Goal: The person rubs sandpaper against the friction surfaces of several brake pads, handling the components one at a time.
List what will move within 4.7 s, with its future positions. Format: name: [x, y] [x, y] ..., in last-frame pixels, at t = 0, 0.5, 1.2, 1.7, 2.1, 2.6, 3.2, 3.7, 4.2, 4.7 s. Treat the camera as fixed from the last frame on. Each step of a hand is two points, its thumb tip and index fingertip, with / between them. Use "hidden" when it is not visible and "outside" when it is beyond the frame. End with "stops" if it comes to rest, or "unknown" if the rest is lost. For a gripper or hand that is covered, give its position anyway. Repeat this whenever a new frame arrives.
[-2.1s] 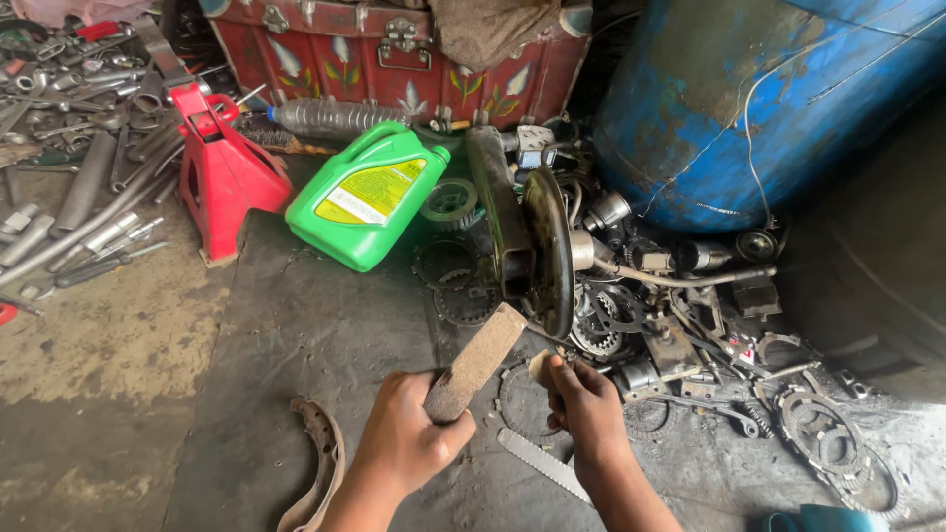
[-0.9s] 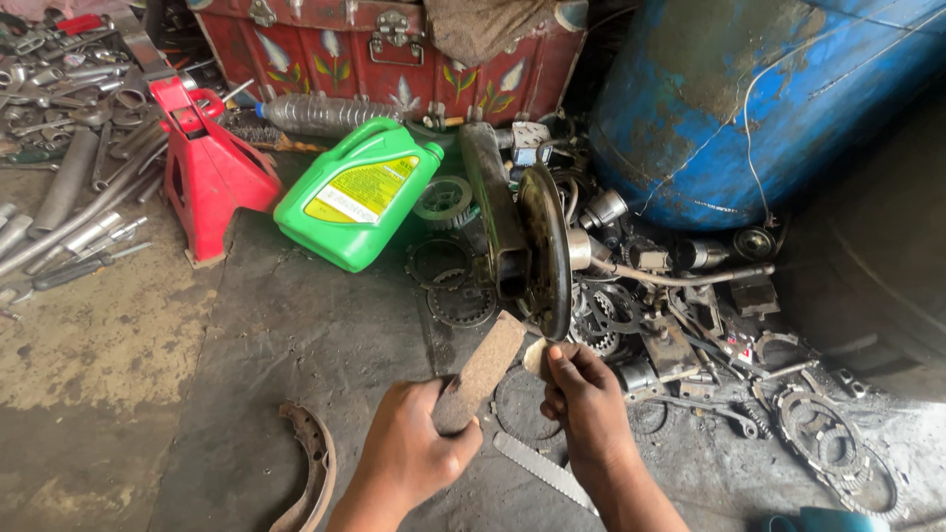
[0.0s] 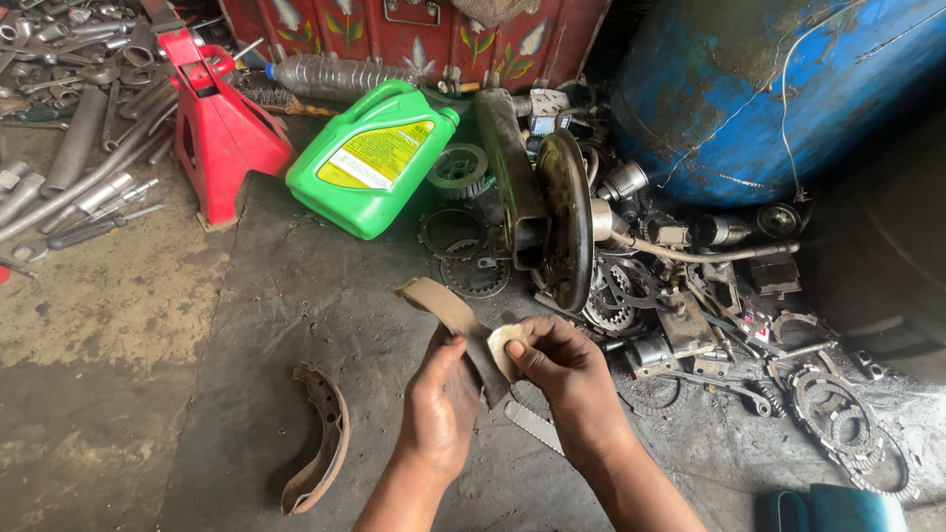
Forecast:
curved brown brake shoe: [460, 325] [478, 324] [439, 327] [419, 330] [431, 356] [431, 358] [458, 374] [444, 360] [466, 334] [477, 342]
left hand: [455, 340]/[479, 316] [481, 342]/[501, 321] [451, 327]/[470, 338] [441, 330]/[472, 351] [440, 348]/[466, 362] [434, 345]/[466, 370] [467, 365]/[495, 379] [434, 355]/[483, 369] [460, 338]/[493, 361] [484, 339]/[500, 376]
right hand: [515, 349]/[511, 338] [509, 349]/[521, 340] [476, 383]/[471, 329] [507, 409]/[478, 355] [495, 397]/[460, 352] [481, 408]/[462, 358] [503, 381]/[478, 370] [473, 412]/[459, 363] [513, 396]/[490, 342] [521, 391]/[508, 333]

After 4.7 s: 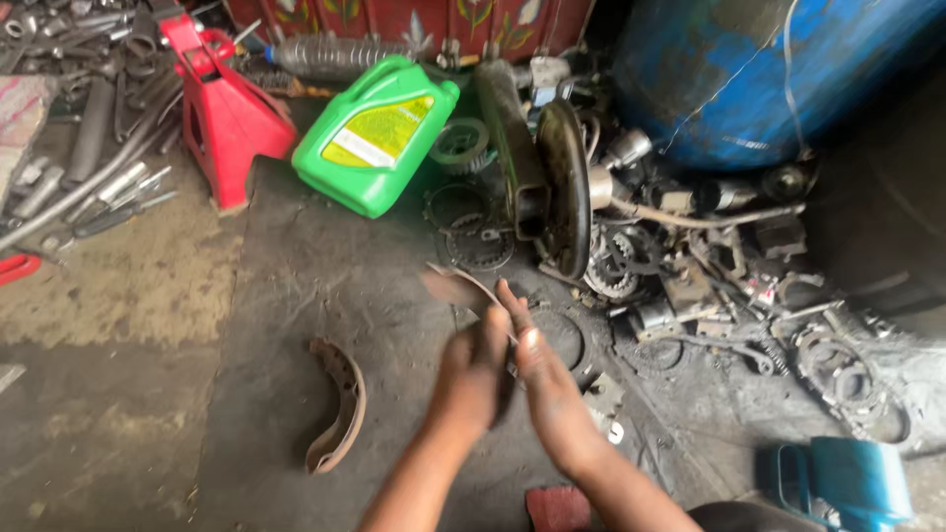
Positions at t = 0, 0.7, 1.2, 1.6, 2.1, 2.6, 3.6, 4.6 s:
curved brown brake shoe: [480, 301] [445, 288] [462, 302] [444, 305] [451, 311] [424, 301] [487, 302] [457, 295]
left hand: [487, 298]/[504, 334] [444, 286]/[473, 319] [459, 300]/[482, 336] [426, 289]/[464, 319] [443, 296]/[474, 328] [426, 293]/[459, 325] [462, 297]/[501, 320] [426, 268]/[465, 302]
right hand: [521, 341]/[510, 291] [490, 380]/[493, 317] [500, 368]/[496, 318] [478, 392]/[487, 335] [508, 383]/[494, 334] [516, 351]/[472, 312] [544, 324]/[493, 312] [560, 325]/[530, 317]

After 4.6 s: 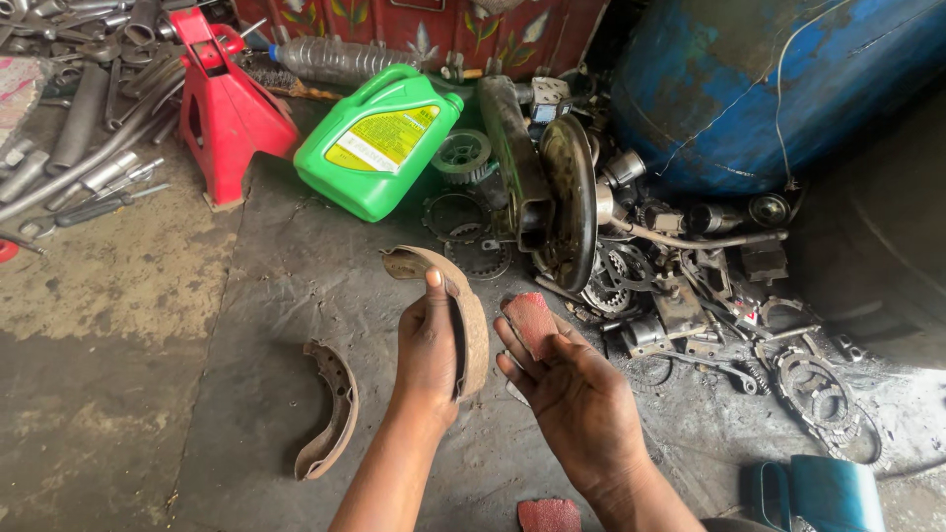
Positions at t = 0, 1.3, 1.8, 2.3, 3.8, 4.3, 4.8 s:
curved brown brake shoe: [460, 301] [467, 305] [437, 304] [429, 275] [418, 328] [486, 322] [467, 326]
left hand: [430, 273]/[467, 309] [473, 303]/[486, 337] [438, 296]/[469, 334] [436, 278]/[460, 313] [398, 303]/[440, 339] [476, 315]/[501, 340] [464, 310]/[494, 349]
right hand: [563, 334]/[534, 326] [539, 362]/[494, 316] [503, 383]/[483, 324] [519, 374]/[477, 309] [495, 396]/[461, 344] [528, 347]/[483, 319] [529, 351]/[482, 323]

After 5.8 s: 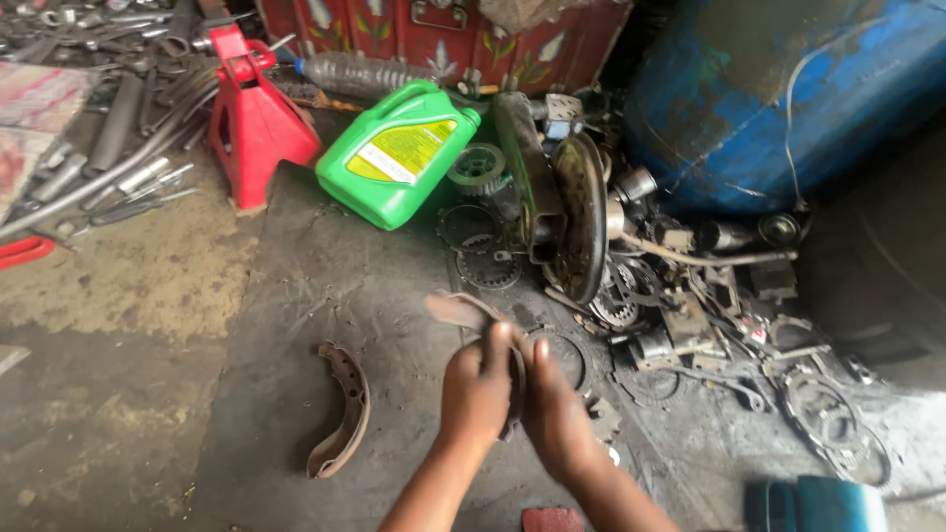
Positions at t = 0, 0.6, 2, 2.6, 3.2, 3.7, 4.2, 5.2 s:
curved brown brake shoe: [498, 325] [462, 318] [465, 335] [485, 335] [487, 335] [476, 328] [486, 345] [455, 323]
small piece of red sandpaper: hidden hidden [544, 354] [537, 351] [546, 345] [548, 346] [533, 334] [541, 331]
left hand: [489, 319]/[504, 359] [456, 306]/[489, 337] [430, 292]/[461, 328] [456, 291]/[503, 329] [462, 284]/[498, 310] [471, 301]/[491, 343] [472, 304]/[503, 354] [424, 274]/[472, 323]
right hand: [533, 378]/[515, 332] [523, 371]/[501, 323] [572, 366]/[546, 348] [575, 356]/[549, 351] [583, 350]/[553, 334] [577, 344]/[553, 333] [542, 343]/[537, 330] [489, 390]/[492, 384]

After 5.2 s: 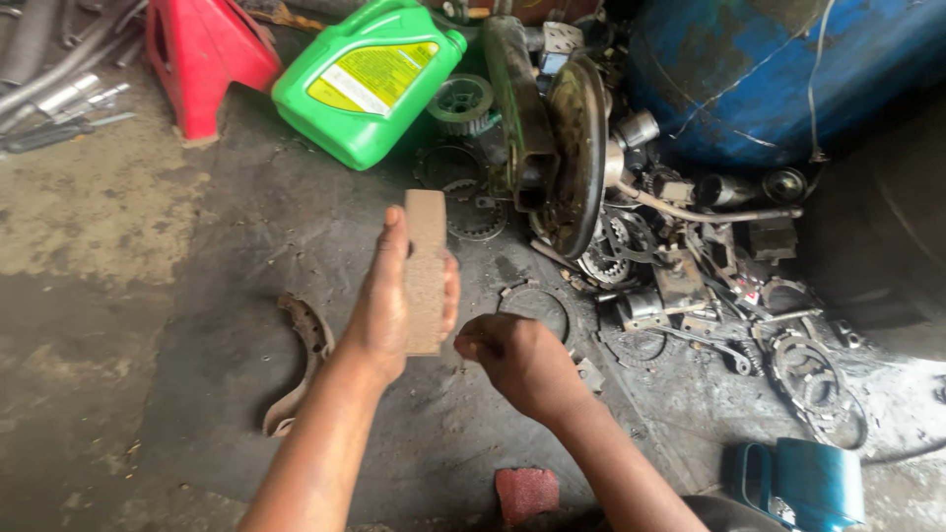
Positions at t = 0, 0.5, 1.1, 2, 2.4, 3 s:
curved brown brake shoe: [424, 272] [434, 274] [420, 267] [414, 261] [412, 260] [406, 264]
small piece of red sandpaper: [522, 282] [527, 280] [502, 294] [467, 308] [471, 314] [466, 321]
left hand: [386, 213]/[444, 272] [400, 220]/[456, 278] [378, 223]/[438, 255] [343, 239]/[417, 231] [341, 241]/[415, 236] [348, 255]/[408, 246]
right hand: [463, 345]/[467, 339] [535, 284]/[532, 280] [507, 301]/[513, 296] [485, 325]/[470, 314] [488, 332]/[473, 318] [478, 333]/[472, 327]

